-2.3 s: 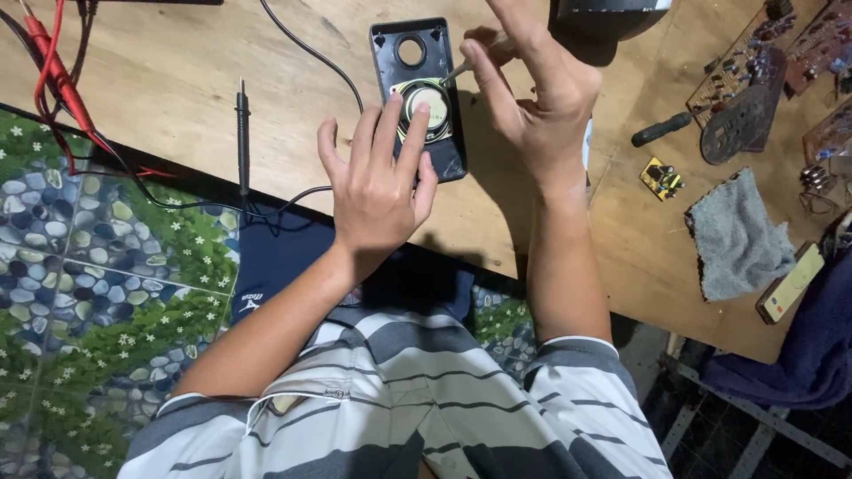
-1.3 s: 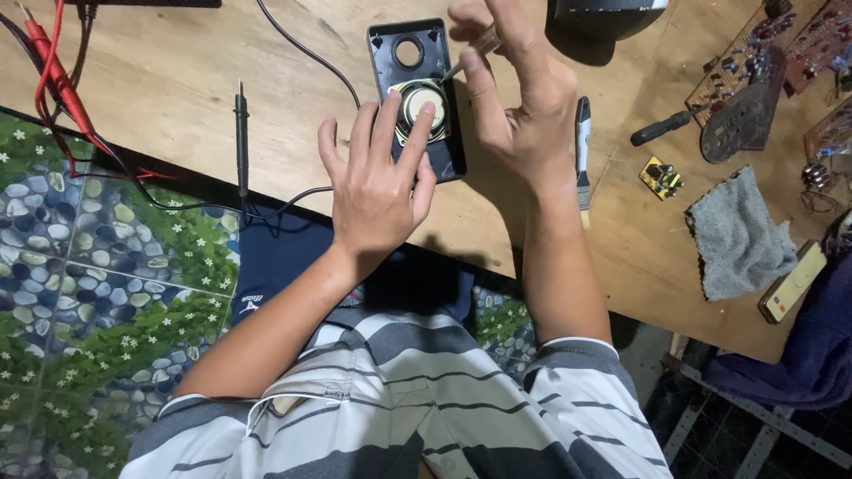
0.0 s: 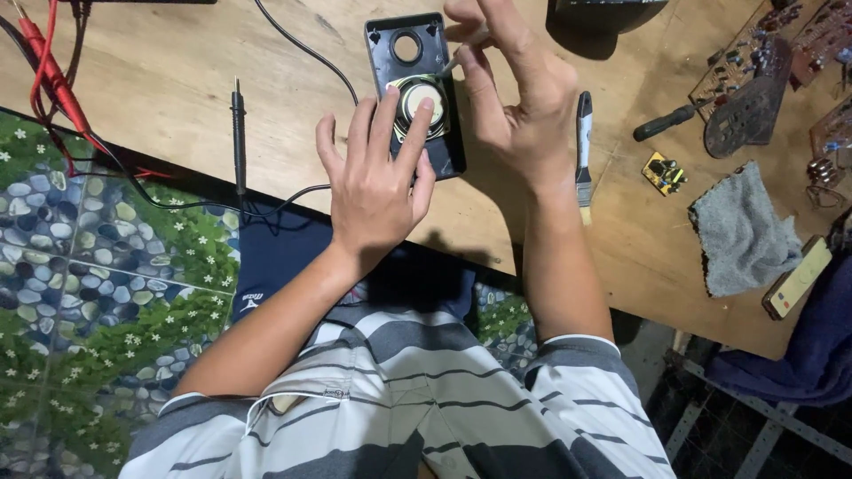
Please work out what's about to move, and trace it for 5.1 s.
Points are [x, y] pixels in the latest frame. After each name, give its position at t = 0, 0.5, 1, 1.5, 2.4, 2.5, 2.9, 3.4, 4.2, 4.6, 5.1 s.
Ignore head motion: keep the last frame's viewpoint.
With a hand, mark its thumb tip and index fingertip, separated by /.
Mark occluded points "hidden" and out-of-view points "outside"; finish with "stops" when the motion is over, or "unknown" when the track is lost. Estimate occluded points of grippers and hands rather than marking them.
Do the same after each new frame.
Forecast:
screwdriver with clear handle and brass cap: [475, 41] [476, 38] [469, 46] [469, 51] [468, 54] [468, 54] [471, 49] [478, 40] [444, 92] [453, 91] [541, 56]
left hand: [419, 152]/[429, 100] [421, 154]/[428, 101] [419, 154]/[428, 101] [420, 153]/[428, 100] [419, 152]/[428, 101] [419, 152]/[428, 101] [418, 151]/[429, 99] [423, 147]/[394, 86] [413, 143]/[375, 87] [446, 149]/[364, 80] [452, 144]/[377, 85]
right hand: [469, 45]/outside [469, 44]/outside [472, 46]/[477, 3] [474, 44]/[482, 4] [472, 45]/[478, 9] [468, 43]/[479, 4] [474, 40]/[486, 4] [476, 66]/[474, 53] [409, 128]/[425, 78] [401, 120]/[459, 96] [513, 53]/[526, 50]

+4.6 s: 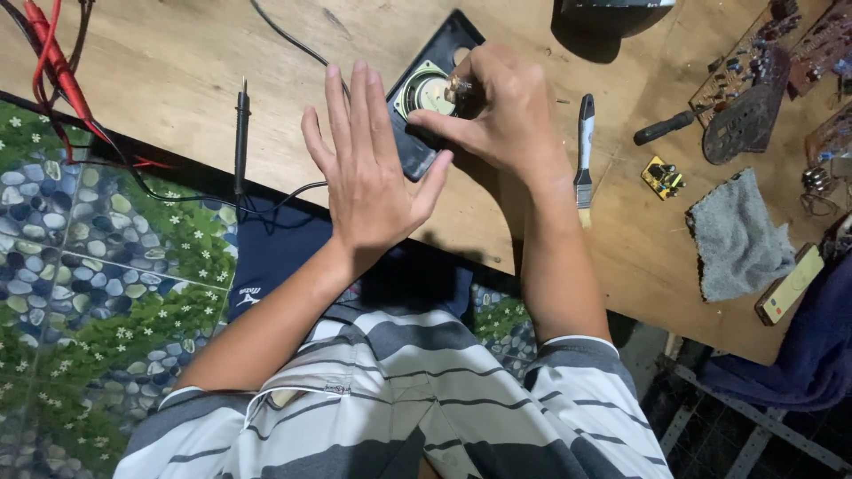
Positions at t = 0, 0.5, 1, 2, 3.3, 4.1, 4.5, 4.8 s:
black plastic speaker panel with driver: [433, 96] [438, 100] [428, 95] [430, 112] stops
screwdriver with clear handle and brass cap: [461, 88] [549, 56] [557, 84] [477, 84] [460, 62] [455, 78] [454, 76] [455, 71]
left hand: [452, 146]/[373, 74] [457, 142]/[385, 80] [453, 141]/[369, 81] [447, 162]/[382, 90] stops
right hand: [408, 116]/[466, 93] [521, 52]/[534, 49] [527, 92]/[533, 90] [445, 92]/[449, 91] [428, 79]/[453, 93] [439, 78]/[431, 82] [435, 76]/[433, 84] [419, 77]/[439, 85]

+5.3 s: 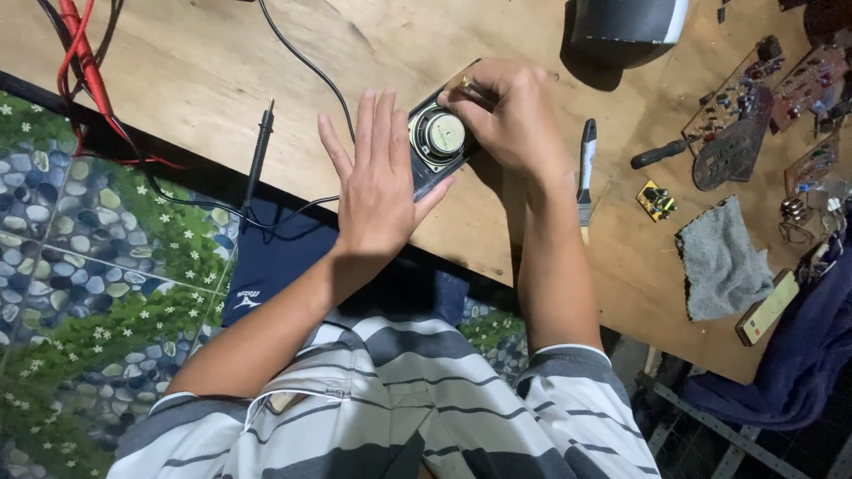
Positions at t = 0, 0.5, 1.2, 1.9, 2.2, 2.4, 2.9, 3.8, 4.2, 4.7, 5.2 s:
screwdriver with clear handle and brass cap: [475, 90] [474, 96] [477, 96] [570, 73] [570, 81] [527, 85] [540, 63] [499, 82] stops
right hand: [450, 97]/[444, 103] [453, 100]/[443, 102] [456, 99]/[446, 104] [571, 51]/[546, 56] [571, 62]/[549, 64] [520, 67]/[511, 77] [510, 66]/[590, 5] [470, 91]/[519, 38] stops

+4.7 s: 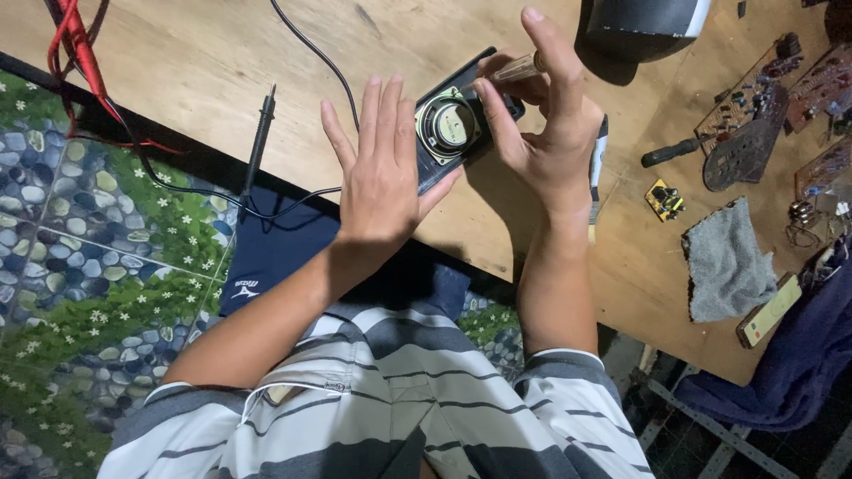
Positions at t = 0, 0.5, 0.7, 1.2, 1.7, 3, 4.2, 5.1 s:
screwdriver with clear handle and brass cap: [514, 69] [514, 70] [510, 75] [508, 78] [504, 83] [507, 83] [500, 59] [520, 46]
right hand: [481, 80]/[533, 23] [481, 76]/[534, 25] [479, 78]/[525, 31] [480, 86]/[519, 37] [474, 95]/[512, 49] [483, 85]/[519, 47] [493, 59]/[506, 8] [489, 39]/[521, 45]

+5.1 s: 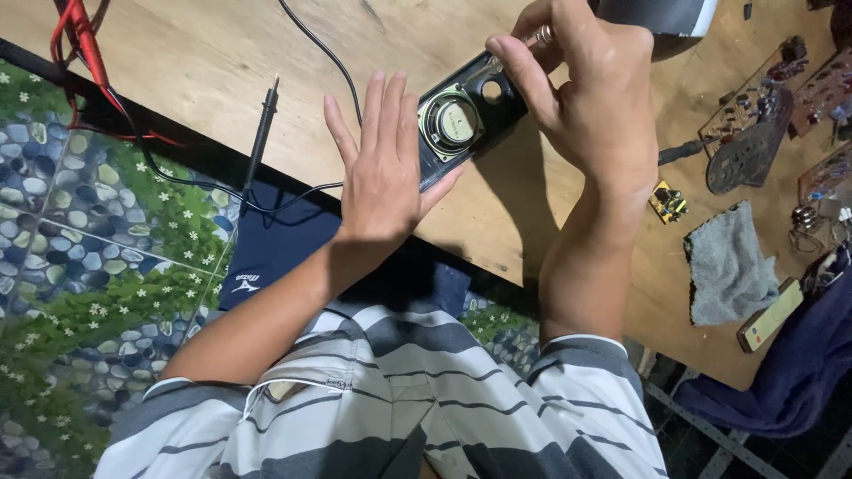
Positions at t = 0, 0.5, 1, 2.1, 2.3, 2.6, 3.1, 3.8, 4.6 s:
screwdriver with clear handle and brass cap: [524, 43] [523, 54] [520, 45] [515, 51] [512, 56] [519, 54] [513, 58] [512, 60] [515, 52]
right hand: [494, 35]/[526, 41] [490, 42]/[512, 50] [488, 46]/[519, 49] [481, 45]/[507, 32] [487, 54]/[500, 39] [477, 45]/[513, 37] [489, 55]/[498, 41] [491, 58]/[499, 48] [482, 48]/[515, 41]

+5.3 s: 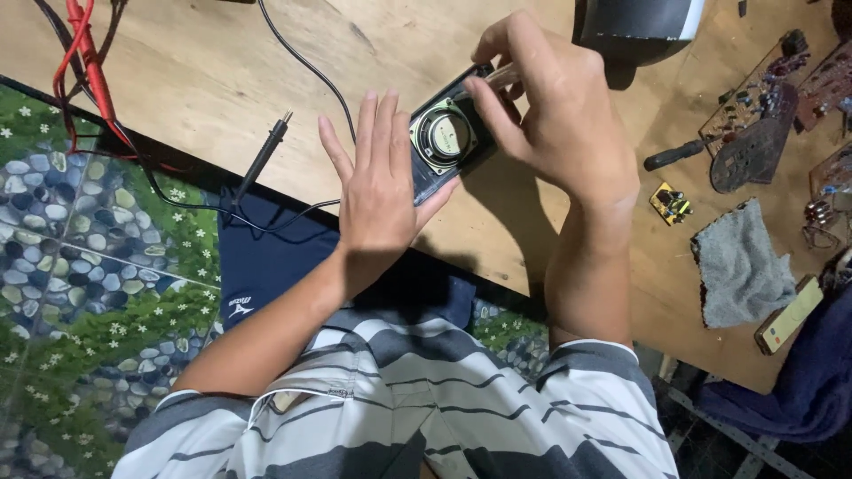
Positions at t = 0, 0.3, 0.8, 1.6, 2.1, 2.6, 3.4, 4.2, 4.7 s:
black plastic speaker panel with driver: [446, 132] [446, 129] [447, 131] [446, 123] [422, 130] [433, 145] [451, 137] stops
left hand: [464, 176]/[403, 109] [461, 175]/[403, 109] [463, 175]/[405, 109] [429, 158]/[387, 95] [380, 179]/[376, 96] [412, 151]/[407, 99] [416, 150]/[409, 99] [403, 166]/[420, 103] [458, 168]/[428, 98]
right hand: [472, 76]/[487, 63] [465, 72]/[494, 65] [476, 77]/[485, 48] [466, 164]/[498, 90] [464, 201]/[483, 186] [553, 131]/[556, 124] [573, 108]/[566, 107] [509, 115]/[498, 103] [498, 113]/[488, 108]

